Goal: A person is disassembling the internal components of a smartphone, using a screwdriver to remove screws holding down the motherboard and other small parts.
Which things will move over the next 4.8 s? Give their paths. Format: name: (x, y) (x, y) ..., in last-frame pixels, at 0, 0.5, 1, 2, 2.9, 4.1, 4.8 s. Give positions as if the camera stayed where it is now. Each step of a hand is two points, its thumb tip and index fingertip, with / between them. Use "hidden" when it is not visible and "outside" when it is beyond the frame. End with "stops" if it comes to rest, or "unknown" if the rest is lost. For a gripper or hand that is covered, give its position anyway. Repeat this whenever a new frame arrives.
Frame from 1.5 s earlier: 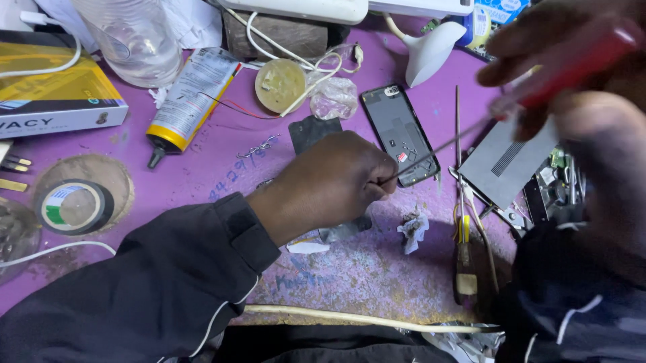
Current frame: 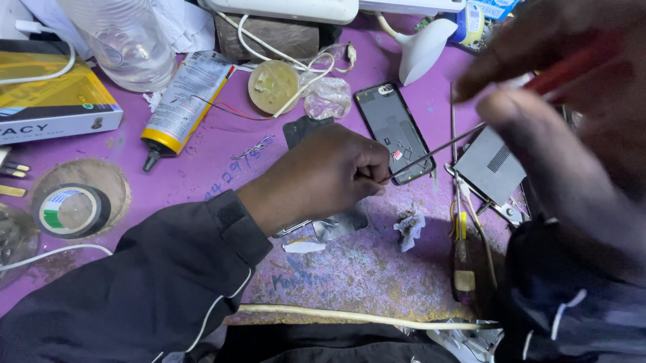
red-handled screwdriver: (500, 116) (505, 130) (492, 118) (410, 20) (387, 17) (410, 54) (425, 85)
opened smartphone body: (300, 224) (300, 224) (300, 224) (300, 224) (300, 224) (300, 224) (327, 230)
left hand: (378, 191)/(370, 187) (387, 194)/(377, 187) (373, 185)/(381, 191) (382, 129)/(385, 137) (379, 123)/(382, 132) (360, 135)/(369, 146) (358, 184)/(366, 169)

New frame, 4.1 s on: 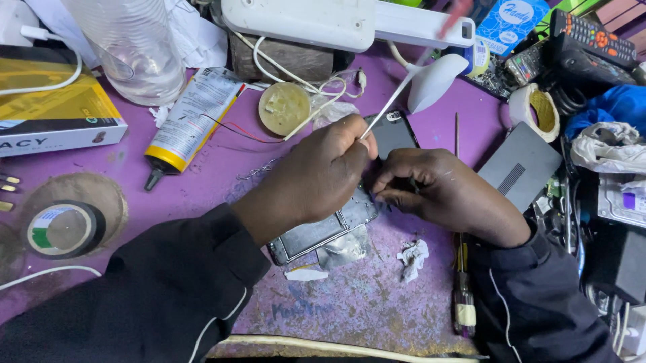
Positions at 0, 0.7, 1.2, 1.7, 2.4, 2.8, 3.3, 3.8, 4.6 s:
red-handled screwdriver: (412, 74) (424, 103) (424, 105) (423, 105) (424, 109) (425, 109) (422, 107) (429, 109) (560, 97)
left hand: (360, 147)/(368, 158) (355, 194)/(363, 180) (355, 196)/(365, 179) (356, 198)/(364, 180) (356, 195)/(366, 180) (353, 196)/(362, 180) (349, 189)/(357, 181) (353, 190)/(361, 188) (347, 198)/(362, 204)
right hand: (377, 201)/(372, 196) (372, 209)/(368, 205) (372, 210)/(367, 204) (373, 211)/(368, 208) (372, 209)/(373, 204) (369, 201)/(370, 192) (371, 198)/(372, 193) (377, 194)/(373, 185) (517, 108)/(482, 152)

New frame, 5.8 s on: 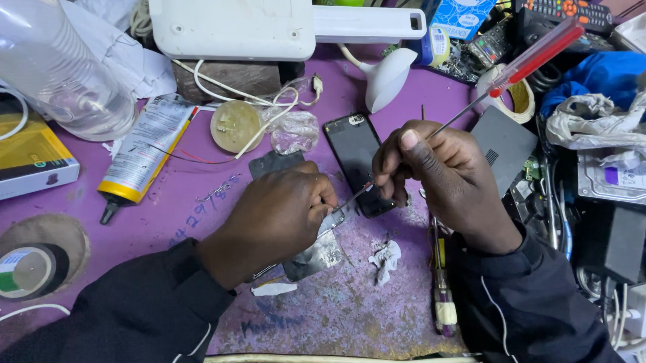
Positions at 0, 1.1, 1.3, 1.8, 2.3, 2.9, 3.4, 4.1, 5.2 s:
red-handled screwdriver: (461, 113) (482, 119) (480, 120) (464, 123) (463, 120) (458, 124) (463, 124) (463, 127) (497, 116)
right hand: (404, 135)/(387, 173) (421, 139)/(404, 179) (416, 140)/(400, 181) (409, 138)/(392, 176) (415, 131)/(399, 170) (406, 139)/(394, 178) (407, 141)/(395, 181) (406, 146)/(395, 185) (427, 136)/(416, 178)

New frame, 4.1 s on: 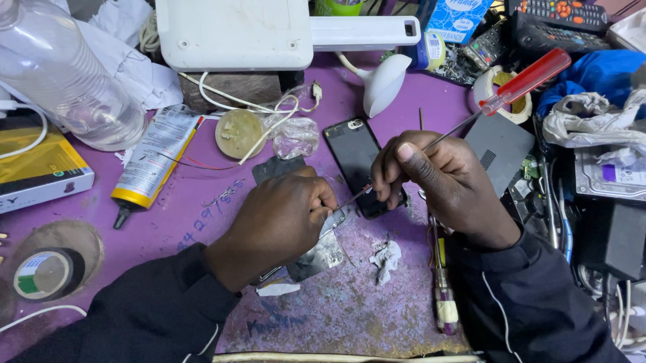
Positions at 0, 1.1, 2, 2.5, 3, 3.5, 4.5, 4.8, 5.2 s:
red-handled screwdriver: (455, 129) (487, 118) (392, 185) (391, 182) (400, 177) (420, 153) (448, 172) (440, 181) (431, 183)
opened smartphone body: (304, 248) (301, 245) (300, 245) (300, 243) (296, 238) (299, 237) (297, 239) stops
left hand: (321, 212)/(330, 214) (323, 212)/(324, 213) (319, 215)/(324, 216) (322, 213)/(324, 215) (314, 219)/(322, 228) (312, 218)/(324, 227) (309, 218)/(325, 228) (311, 220)/(324, 227) (314, 220)/(325, 223)
right hand: (400, 149)/(391, 187) (419, 139)/(412, 180) (380, 201)/(377, 196) (379, 197)/(375, 189) (392, 186)/(386, 180) (407, 165)/(406, 164) (383, 203)/(375, 195) (382, 207)/(372, 199) (379, 207)/(372, 203)

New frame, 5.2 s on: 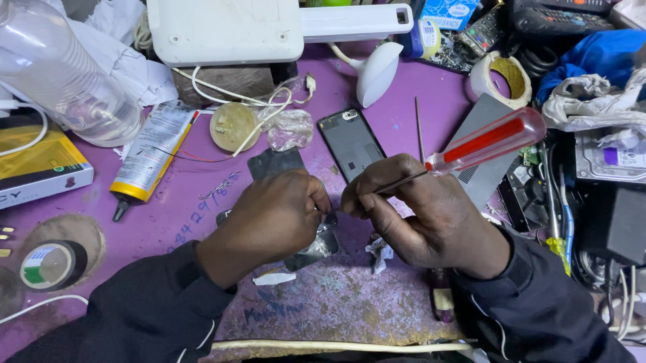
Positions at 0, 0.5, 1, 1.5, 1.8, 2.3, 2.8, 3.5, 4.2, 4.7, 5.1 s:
red-handled screwdriver: (424, 172) (423, 167) (420, 166) (411, 162) (408, 158) (421, 146) (466, 125) (519, 110) (520, 117) (513, 124) (515, 124)
opened smartphone body: (292, 229) (293, 229) (293, 229) (295, 230) (294, 230) (294, 228) (290, 227) (307, 232) stops
left hand: (313, 213)/(324, 217) (311, 213)/(322, 217) (310, 213)/(324, 217) (308, 215)/(326, 214) (309, 214)/(323, 216) (311, 208)/(326, 218) (307, 217)/(315, 228) (349, 202)/(336, 183) (347, 196)/(339, 182) (348, 197)/(341, 184) (356, 207)/(350, 195)
right hand: (372, 198)/(365, 194) (370, 195)/(360, 190) (367, 197)/(358, 195) (358, 198)/(357, 198) (356, 197)/(364, 195) (359, 186)/(369, 179) (385, 171)/(398, 162) (478, 118)/(490, 111) (482, 124)/(501, 113) (472, 130)/(492, 120) (440, 150)/(457, 139)

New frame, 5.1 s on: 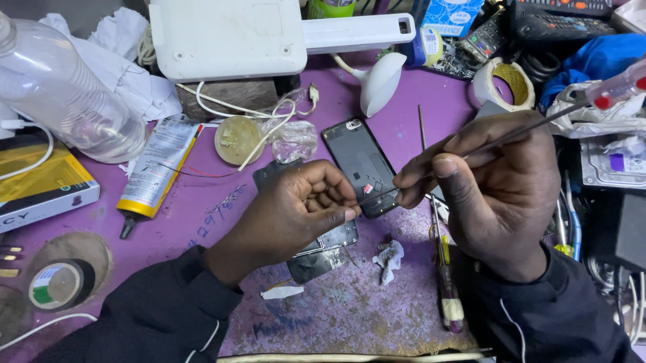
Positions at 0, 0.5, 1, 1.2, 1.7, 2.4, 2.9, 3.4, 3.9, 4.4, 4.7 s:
red-handled screwdriver: (520, 131) (516, 124) (510, 128) (506, 129) (505, 124) (430, 139) (404, 143) (407, 136) (409, 137) (434, 127) (448, 112)
opened smartphone body: (313, 240) (313, 240) (313, 240) (313, 240) (313, 240) (332, 229) (330, 233) (333, 234) (335, 235) (336, 235) (343, 240)
left hand: (359, 214)/(352, 201) (357, 215)/(352, 205) (356, 214)/(351, 204) (355, 215)/(351, 204) (355, 217)/(352, 212) (352, 230)/(353, 218) (349, 225)/(355, 223) (345, 228)/(354, 223) (345, 229)/(354, 223) (346, 233)/(354, 220) (345, 220)/(357, 220)
right hand: (444, 158)/(461, 146) (437, 157)/(452, 147) (438, 157)/(453, 144) (434, 159)/(447, 146) (417, 168)/(426, 159) (382, 186)/(389, 180) (373, 192)/(381, 183) (374, 188)/(379, 177) (375, 187)/(380, 176) (386, 180)/(396, 178) (394, 168)/(405, 168)

